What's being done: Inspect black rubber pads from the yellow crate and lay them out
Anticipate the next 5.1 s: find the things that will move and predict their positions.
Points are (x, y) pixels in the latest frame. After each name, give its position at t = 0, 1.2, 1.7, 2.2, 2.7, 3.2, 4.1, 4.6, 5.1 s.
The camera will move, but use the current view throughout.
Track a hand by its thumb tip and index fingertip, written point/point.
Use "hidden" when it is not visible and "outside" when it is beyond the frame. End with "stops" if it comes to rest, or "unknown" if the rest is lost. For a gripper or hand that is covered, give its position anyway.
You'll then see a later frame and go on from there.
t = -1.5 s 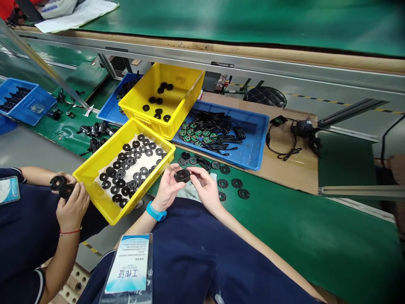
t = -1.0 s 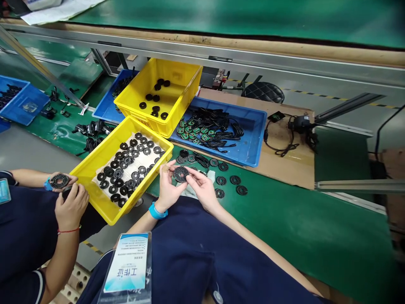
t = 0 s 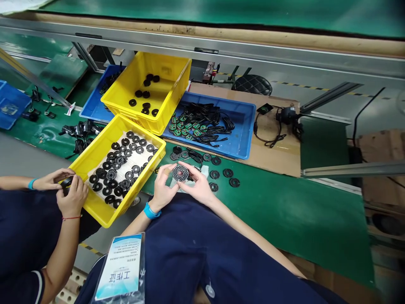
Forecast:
round black rubber pad: (180, 173) (224, 185) (221, 183) stops
round black rubber pad: hidden hidden hidden hidden (140, 163) (170, 177) (180, 179) stops
right hand: (179, 182)/(179, 163) (220, 187)/(229, 183) (225, 189)/(227, 184) (225, 193)/(224, 189) (203, 174)/(202, 167) (169, 188)/(168, 169) (188, 168)/(175, 174) (189, 172)/(177, 179) (185, 180)/(176, 173)

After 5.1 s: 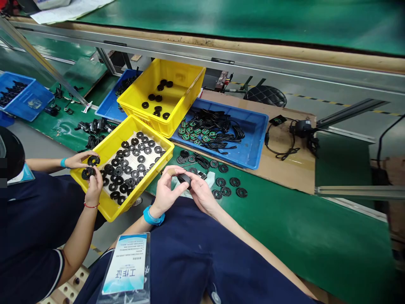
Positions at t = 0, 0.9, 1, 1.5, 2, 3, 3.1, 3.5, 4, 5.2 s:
round black rubber pad: (184, 179) (186, 179) (188, 178) (189, 178) (184, 175) (175, 167) (175, 168) (176, 168) stops
left hand: (187, 184)/(185, 173) (193, 184)/(186, 171) (191, 184)/(188, 172) (183, 177)/(181, 174) (181, 176)/(176, 172) (177, 174)/(169, 166) (178, 174)/(170, 166) (178, 174)/(171, 166) (179, 173)/(172, 163) (181, 177)/(173, 165)
right hand: (190, 180)/(182, 173) (195, 170)/(183, 177) (197, 168)/(185, 176) (188, 160)/(189, 180) (178, 158)/(184, 176) (177, 171)/(175, 161) (178, 171)/(176, 161) (179, 172)/(177, 161) (179, 171)/(175, 163) (180, 168)/(176, 164)

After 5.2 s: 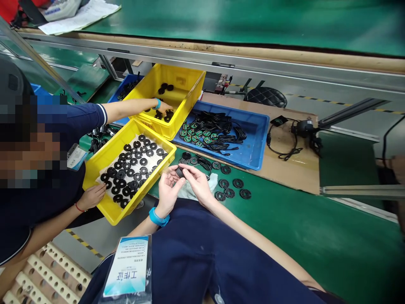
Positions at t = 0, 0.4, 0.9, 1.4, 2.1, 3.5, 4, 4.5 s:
round black rubber pad: (180, 172) (185, 175) (185, 175) (185, 174) (147, 159) (127, 161) (124, 162) (124, 163)
left hand: (184, 179)/(176, 167) (192, 183)/(184, 166) (190, 183)/(180, 166) (191, 184)/(181, 166) (151, 160)/(149, 155) (130, 160)/(128, 157) (129, 161)/(122, 161) (129, 161)/(123, 162)
right hand: (182, 170)/(178, 166) (185, 170)/(184, 164) (192, 167)/(189, 162) (193, 169)/(189, 162) (184, 178)/(183, 175) (184, 181)/(185, 179) stops

